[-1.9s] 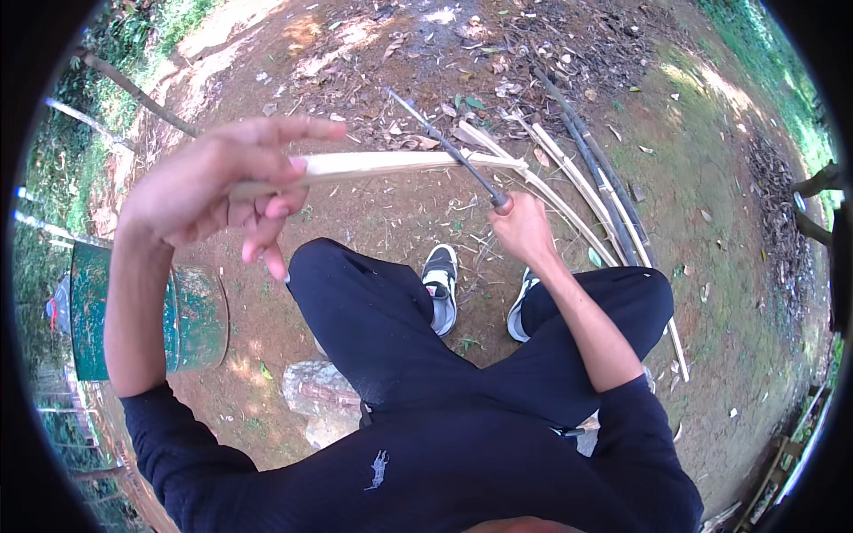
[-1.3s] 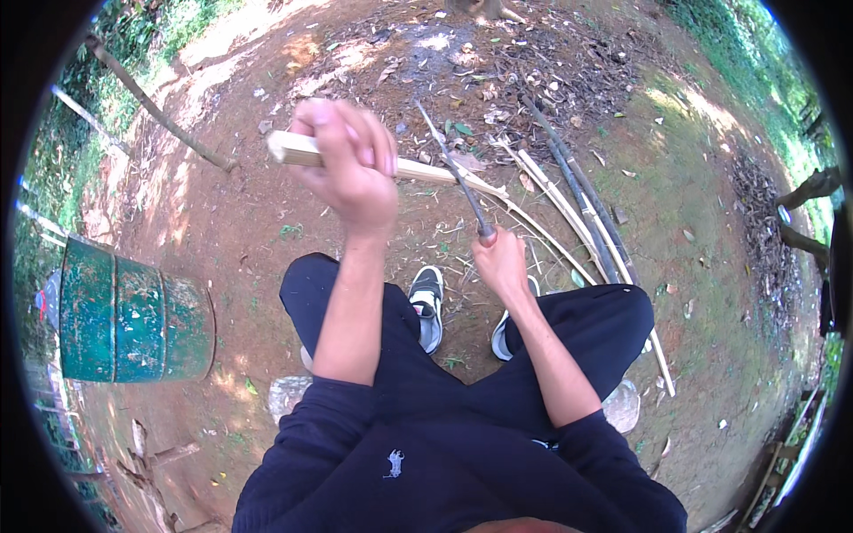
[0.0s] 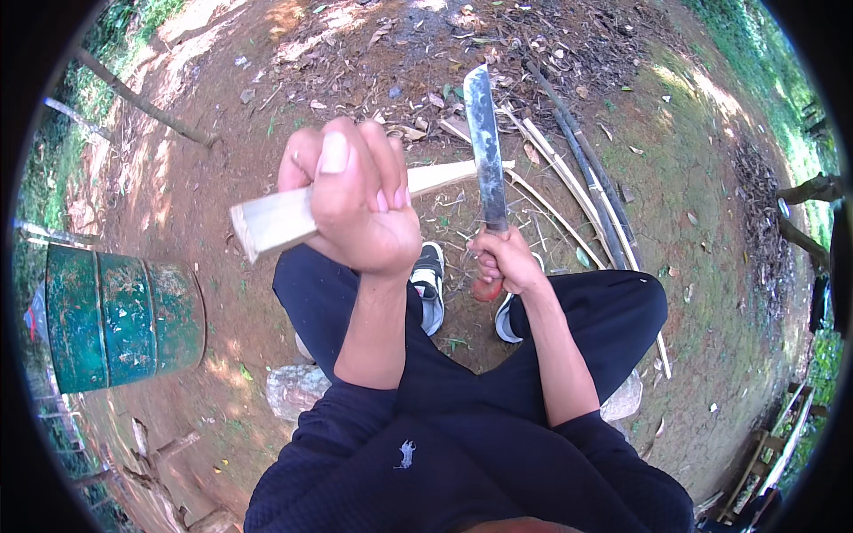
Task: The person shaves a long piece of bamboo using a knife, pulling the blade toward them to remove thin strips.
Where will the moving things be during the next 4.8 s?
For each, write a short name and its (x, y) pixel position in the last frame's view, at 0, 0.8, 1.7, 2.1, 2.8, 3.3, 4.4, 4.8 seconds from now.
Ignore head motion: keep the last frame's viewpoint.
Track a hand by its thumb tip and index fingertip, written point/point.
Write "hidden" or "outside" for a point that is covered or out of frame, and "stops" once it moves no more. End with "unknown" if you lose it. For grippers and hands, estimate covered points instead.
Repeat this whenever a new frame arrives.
long pale bamboo strip: (416, 180) (411, 169) (425, 174) (388, 175) (397, 190) (400, 190) (383, 178) (320, 177)
large knife with reddish handle: (488, 160) (486, 160) (531, 202) (452, 169) (455, 173) (489, 176) (499, 183) (476, 207)
left hand: (341, 144)/(334, 186) (329, 129)/(341, 171) (295, 152)/(310, 188) (248, 171)/(267, 207) (259, 194)/(276, 230) (277, 190)/(287, 220) (248, 195)/(263, 227) (105, 136)/(120, 204)
right hand: (478, 241)/(483, 250) (501, 226)/(506, 231) (537, 239)/(537, 244) (473, 230)/(475, 235) (478, 223)/(481, 227) (503, 223)/(508, 227) (504, 220)/(507, 225) (490, 244)/(494, 249)

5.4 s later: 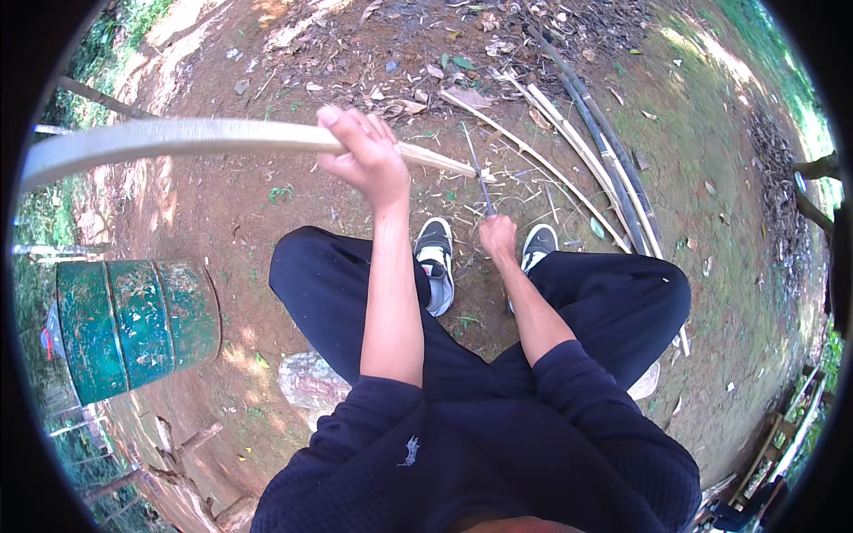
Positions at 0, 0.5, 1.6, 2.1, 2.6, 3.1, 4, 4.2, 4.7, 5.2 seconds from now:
long pale bamboo strip: (273, 135) (297, 101) (270, 140) (270, 155) (270, 161) (271, 163) (274, 174) (275, 176) (287, 218) (290, 247)
large knife with reddish handle: (480, 176) (496, 181) (445, 163) (520, 146) (451, 161) (456, 168) (458, 176) (472, 173) (423, 171) (462, 175)
left hand: (334, 109)/(360, 129) (354, 84)/(375, 113) (321, 108)/(340, 132) (316, 119)/(333, 141) (330, 124)/(342, 151) (334, 129)/(340, 155) (315, 141)/(322, 166) (321, 143)/(326, 168) (365, 198)/(359, 209) (387, 220)/(370, 220)
right hand: (487, 219)/(490, 223) (495, 218)/(498, 220) (469, 208)/(473, 215) (491, 175)/(490, 180) (472, 210)/(477, 214) (467, 220)/(470, 224) (469, 222)/(469, 228) (477, 217)/(478, 226) (448, 234)/(454, 241) (477, 232)/(482, 243)

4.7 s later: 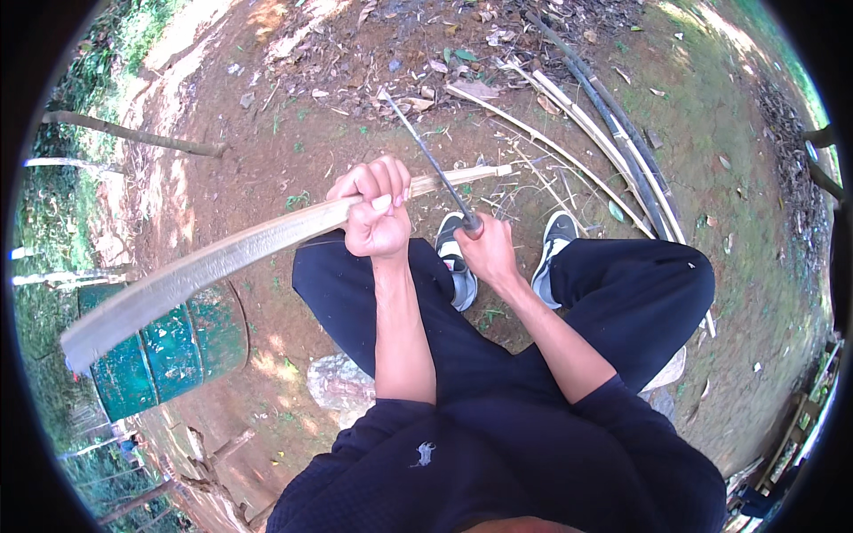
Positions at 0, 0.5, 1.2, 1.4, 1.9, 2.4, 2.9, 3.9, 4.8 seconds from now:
long pale bamboo strip: (300, 225) (305, 253) (291, 253) (295, 245) (308, 254) (295, 242) (302, 256) (307, 240) (354, 239)
large knife with reddish handle: (435, 167) (475, 167) (453, 182) (453, 176) (493, 174) (462, 176) (437, 174) (455, 166) (503, 120)
left hand: (375, 199)/(371, 210) (398, 219)/(383, 220) (364, 223)/(355, 231) (366, 219)/(358, 226) (397, 218)/(386, 226) (355, 211)/(352, 225) (374, 224)/(365, 233) (393, 214)/(377, 219) (250, 322)/(302, 310)
right hand: (465, 228)/(471, 234) (494, 224)/(500, 234) (478, 229)/(483, 233) (479, 227)/(485, 232) (494, 230)/(499, 238) (479, 230)/(483, 234) (468, 223)/(472, 227) (481, 220)/(487, 227) (505, 191)/(513, 200)

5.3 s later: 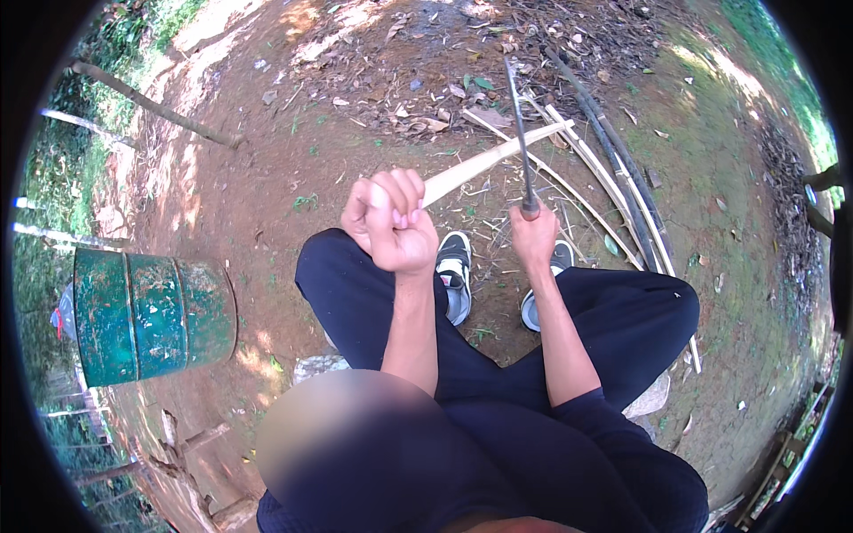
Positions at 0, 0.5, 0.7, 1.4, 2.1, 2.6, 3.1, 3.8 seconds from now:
long pale bamboo strip: (460, 173) (459, 179) (456, 184) (485, 205) (503, 225) (506, 234) (509, 226) (507, 224)
large knife with reddish handle: (521, 140) (419, 157) (423, 147) (481, 135) (504, 190) (458, 247) (524, 189) (464, 247)
left hand: (361, 199)/(387, 217) (381, 224)/(399, 244) (383, 236)/(390, 193) (467, 177)/(499, 185) (487, 266)/(513, 247) (501, 287)/(508, 284) (498, 279)/(508, 255) (500, 277)/(507, 276)
right hand: (517, 209)/(522, 217) (470, 243)/(481, 249) (466, 247)/(476, 253) (509, 229)/(517, 238) (551, 252)/(559, 254) (524, 276)/(532, 273) (558, 234)/(563, 237) (524, 267)/(529, 262)

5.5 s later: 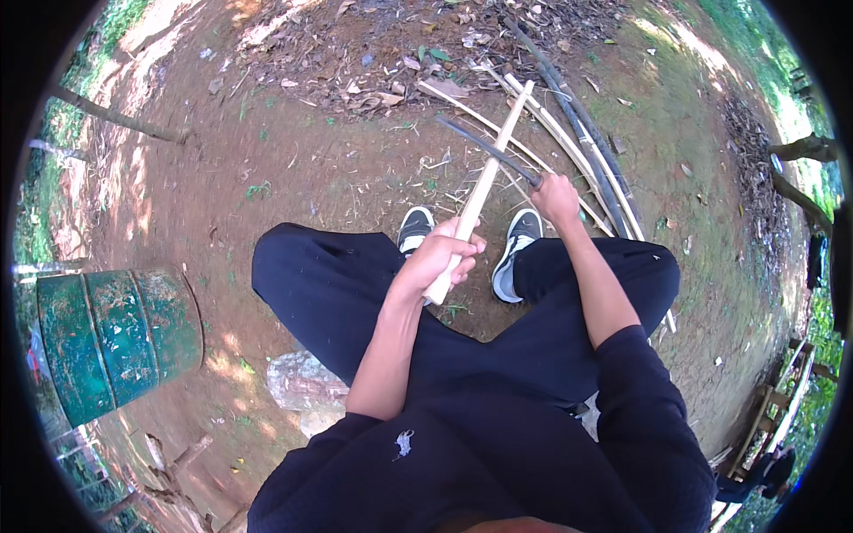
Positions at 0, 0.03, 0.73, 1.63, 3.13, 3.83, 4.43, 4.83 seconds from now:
long pale bamboo strip: (480, 191) (480, 190) (474, 191) (457, 203) (499, 168) stops
large knife with reddish handle: (496, 153) (494, 151) (500, 147) (482, 172) (502, 143) (456, 181) (444, 195) (500, 153)
left hand: (465, 249)/(475, 224) (465, 249)/(475, 224) (466, 252)/(474, 227) (439, 276)/(452, 248) (480, 207)/(494, 202) (460, 211)/(477, 226) (460, 218)/(473, 233) (455, 213)/(472, 230)
right hand: (534, 184)/(540, 185) (535, 184)/(540, 185) (534, 184)/(538, 183) (530, 190)/(533, 186) (538, 200)/(542, 207) (512, 224)/(518, 225) (502, 224)/(510, 224) (527, 202)/(532, 202)

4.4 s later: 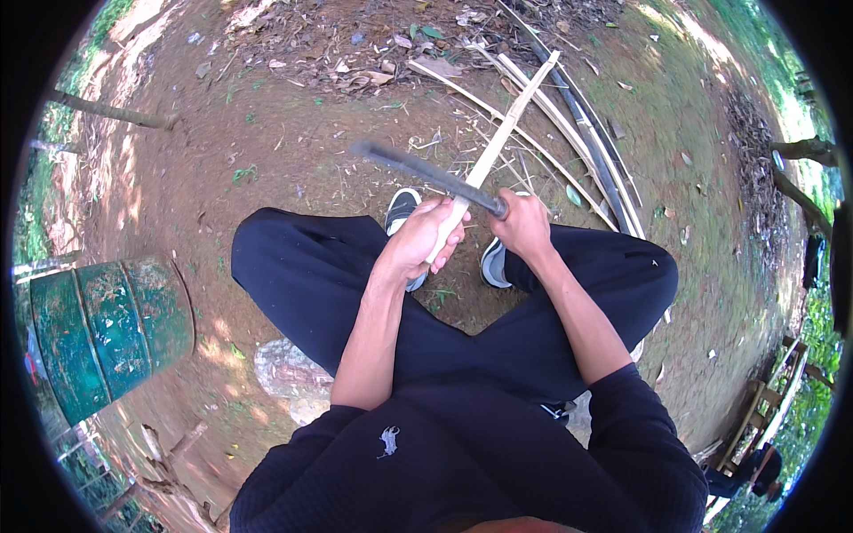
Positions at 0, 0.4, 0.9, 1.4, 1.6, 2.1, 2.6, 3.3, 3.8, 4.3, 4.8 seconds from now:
long pale bamboo strip: (489, 156) (489, 154) (488, 154) (480, 153) (477, 152) (478, 157) (476, 162) (470, 167) (470, 167) (462, 172) (465, 179)
large knife with reddish handle: (436, 177) (498, 134) (513, 127) (496, 128) (469, 177) (494, 143) (499, 135) (480, 149) (485, 153) (490, 161) (572, 100)
left hand: (451, 202)/(465, 218) (446, 197)/(464, 215) (445, 201)/(461, 218) (439, 198)/(457, 214) (436, 196)/(454, 211) (437, 200)/(454, 217) (440, 204)/(452, 223) (429, 207)/(439, 229) (422, 210)/(429, 233) (397, 227)/(406, 253) (402, 198)/(429, 216)
right hand: (497, 209)/(505, 209) (524, 186)/(529, 187) (534, 178)/(538, 178) (526, 180)/(530, 180) (518, 187)/(522, 188) (529, 181)/(533, 184) (533, 182)/(537, 181) (529, 184)/(534, 183) (532, 178)/(533, 177) (530, 177)/(535, 173) (566, 148)/(570, 160)

